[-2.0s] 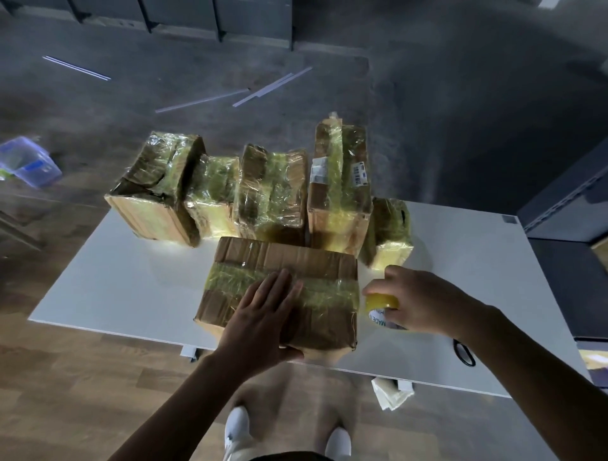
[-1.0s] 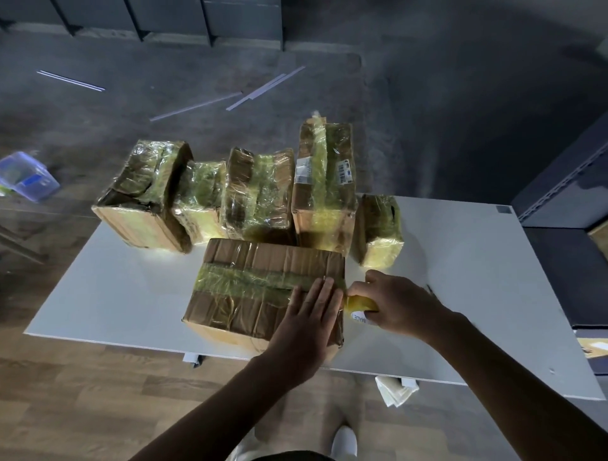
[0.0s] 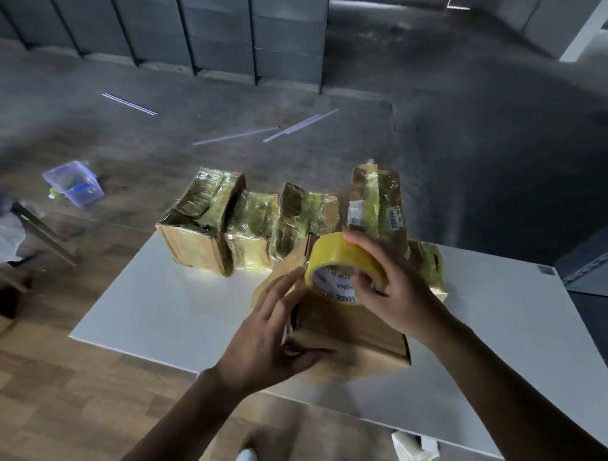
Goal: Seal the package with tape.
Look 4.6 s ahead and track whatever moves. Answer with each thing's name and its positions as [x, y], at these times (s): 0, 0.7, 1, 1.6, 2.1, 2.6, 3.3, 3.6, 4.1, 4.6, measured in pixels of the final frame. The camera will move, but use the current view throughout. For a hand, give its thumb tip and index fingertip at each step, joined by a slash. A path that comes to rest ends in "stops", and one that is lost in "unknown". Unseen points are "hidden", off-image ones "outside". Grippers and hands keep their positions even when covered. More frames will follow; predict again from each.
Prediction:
brown cardboard box: [328, 318] [299, 313] [305, 312] [289, 310] [284, 307] [276, 306] [291, 317] [278, 315] [271, 321] [264, 322]
yellow tape roll: [344, 269] [353, 301] [352, 302] [367, 310] [365, 320] [365, 321] [371, 302] [326, 280] [321, 311] [281, 309]
left hand: [329, 351]/[308, 280] [277, 365]/[264, 263] [291, 382]/[271, 282] [283, 364]/[262, 280] [274, 372]/[270, 288] [316, 375]/[325, 303] [336, 364]/[328, 287] [297, 350]/[286, 279] [248, 351]/[233, 284] [232, 377]/[229, 283]
right hand: [352, 276]/[345, 232] [356, 293]/[325, 261] [354, 292]/[322, 261] [359, 309]/[330, 279] [359, 315]/[332, 282] [360, 316]/[334, 286] [366, 303]/[344, 260] [330, 284]/[319, 242] [329, 314]/[297, 279] [285, 302]/[257, 271]

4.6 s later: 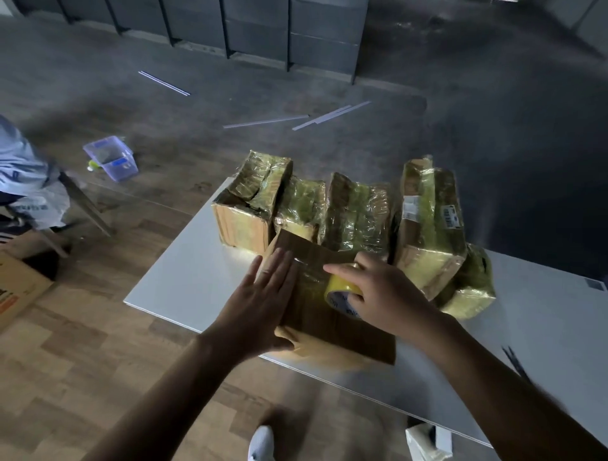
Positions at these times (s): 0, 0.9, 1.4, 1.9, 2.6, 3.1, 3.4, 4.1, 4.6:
brown cardboard box: [323, 306] [335, 321] [343, 321] [342, 319] [336, 317] [340, 319] [341, 317] [358, 318] [380, 310]
yellow tape roll: [345, 295] [382, 319] [404, 319] [398, 318] [431, 322] [439, 355] [437, 354] [463, 326] [439, 274]
left hand: [290, 355]/[291, 266] [293, 357]/[295, 278] [292, 360]/[300, 278] [330, 356]/[330, 276] [350, 370]/[355, 288] [348, 378]/[353, 299] [377, 366]/[396, 306] [396, 358]/[432, 309] [376, 335]/[365, 261]
right hand: [348, 289]/[323, 257] [382, 323]/[363, 291] [400, 321]/[386, 297] [389, 318]/[378, 293] [426, 334]/[427, 293] [436, 357]/[426, 325] [434, 356]/[426, 325] [449, 336]/[453, 298] [446, 279]/[432, 230]

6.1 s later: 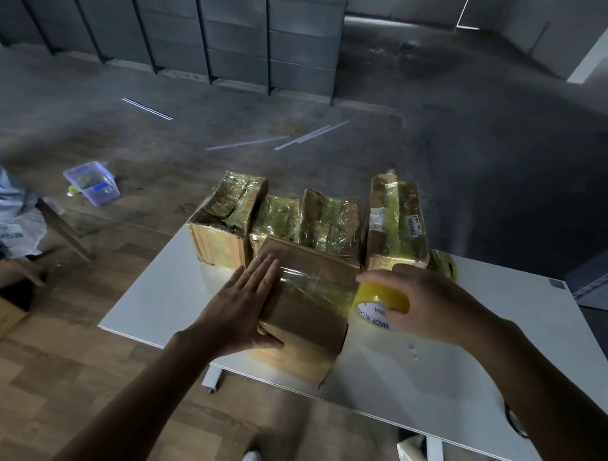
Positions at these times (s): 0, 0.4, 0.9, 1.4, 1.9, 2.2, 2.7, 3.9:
brown cardboard box: [302, 312] [300, 311] [299, 307] [296, 310] [346, 319] [331, 332] [354, 343] [363, 343]
yellow tape roll: [381, 304] [385, 332] [370, 329] [370, 329] [358, 280] [313, 293] [335, 300] [379, 330]
left hand: [285, 348]/[274, 260] [283, 350]/[289, 274] [312, 346]/[323, 271] [320, 353]/[347, 283] [328, 354]/[294, 279] [300, 356]/[271, 292] [278, 314]/[271, 287] [339, 347]/[306, 283]
right hand: [374, 306]/[355, 268] [381, 332]/[362, 299] [368, 330]/[354, 297] [368, 333]/[356, 300] [362, 288]/[350, 242] [318, 305]/[305, 260] [335, 301]/[320, 271] [375, 328]/[360, 296]

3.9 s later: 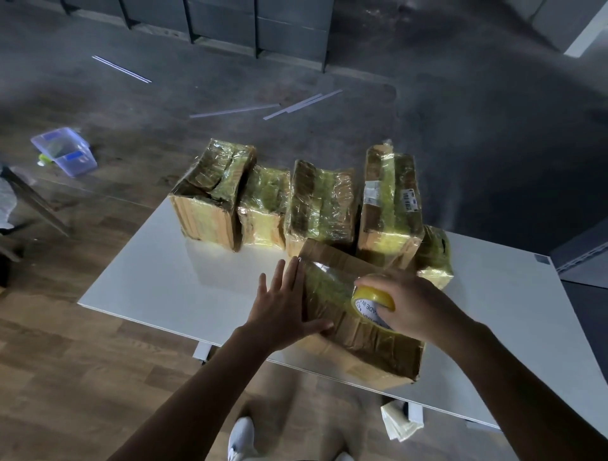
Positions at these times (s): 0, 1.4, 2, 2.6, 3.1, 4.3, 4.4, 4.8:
brown cardboard box: [356, 318] [329, 306] [330, 305] [329, 302] [326, 308] [297, 302] [297, 305] [297, 311]
yellow tape roll: [373, 306] [399, 300] [430, 333] [410, 332] [410, 339] [388, 352] [391, 341] [387, 335]
left hand: [332, 323]/[298, 258] [355, 335]/[329, 267] [351, 335]/[335, 277] [381, 379]/[367, 308] [374, 358]/[370, 295] [353, 273]/[337, 277] [351, 271]/[334, 276] [344, 271]/[328, 274]
right hand: [369, 305]/[354, 272] [396, 309]/[393, 270] [422, 328]/[409, 299] [406, 330]/[397, 302] [422, 340]/[402, 311] [405, 337]/[379, 317] [407, 328]/[387, 309] [395, 317]/[381, 309]

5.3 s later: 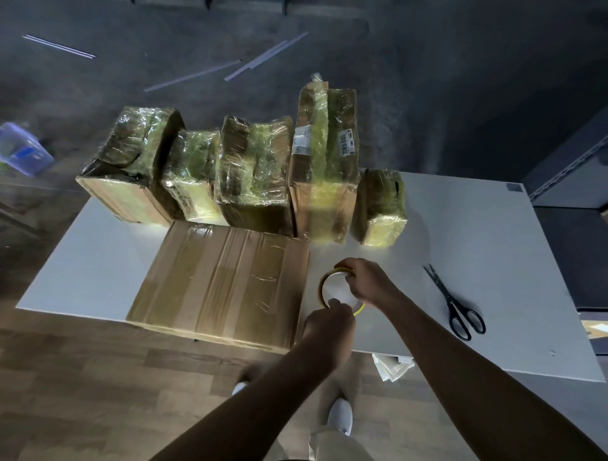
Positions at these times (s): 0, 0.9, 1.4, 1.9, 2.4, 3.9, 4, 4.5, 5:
yellow tape roll: [342, 292] [355, 294] [353, 295] [355, 298] [350, 321] [335, 313] [334, 312] [332, 326] [341, 330]
black-handled scissors: [454, 304] [457, 293] [451, 299] [434, 312] [382, 298] [324, 245] [350, 261] [366, 284] [351, 298]
left hand: [343, 323]/[338, 308] [335, 342]/[344, 330] [338, 333]/[343, 326] [335, 338]/[341, 331] [327, 354]/[330, 346] [289, 360]/[301, 349] [295, 352]/[304, 345] [323, 343]/[312, 341] [312, 345]/[327, 340]
right hand: [351, 274]/[337, 266] [459, 313]/[454, 299] [428, 305]/[437, 307] [432, 327]/[441, 315] [385, 311]/[383, 307] [331, 270]/[341, 249] [357, 285]/[368, 270] [368, 304]/[382, 296] [364, 314]/[380, 305]

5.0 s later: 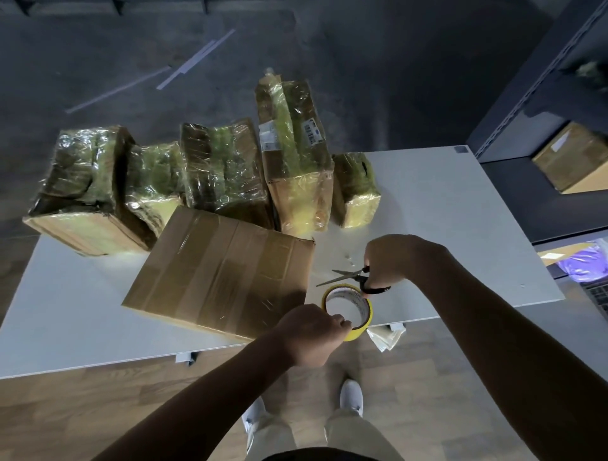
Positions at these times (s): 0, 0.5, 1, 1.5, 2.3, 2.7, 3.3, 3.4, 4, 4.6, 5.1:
brown cardboard box: [223, 274] [223, 274] [223, 274] [223, 274] [223, 274] [223, 274] [223, 274] [223, 274] [207, 292] [208, 295] [217, 293]
yellow tape roll: [347, 311] [348, 309] [348, 309] [364, 336] [351, 290] [356, 271] [399, 244] stops
black-handled scissors: [355, 277] [344, 279] [335, 280] [354, 275] [373, 269] [371, 262] [378, 272] stops
left hand: [323, 331]/[335, 323] [328, 334]/[351, 320] [330, 332]/[350, 319] [328, 333]/[335, 334] [325, 328]/[338, 318] [329, 296]/[342, 291] [345, 296]/[352, 286] [341, 296]/[348, 288] [282, 254]/[285, 243] [267, 270]/[257, 253] [166, 262]/[134, 278]
right hand: [367, 289]/[379, 277] [348, 291]/[360, 279] [337, 284]/[350, 276] [359, 285]/[370, 279] [383, 274]/[387, 272] [364, 259]/[377, 272] [410, 239]/[413, 261] [410, 238]/[414, 261] [310, 232]/[307, 228] [283, 245]/[267, 258] [258, 234]/[263, 246]

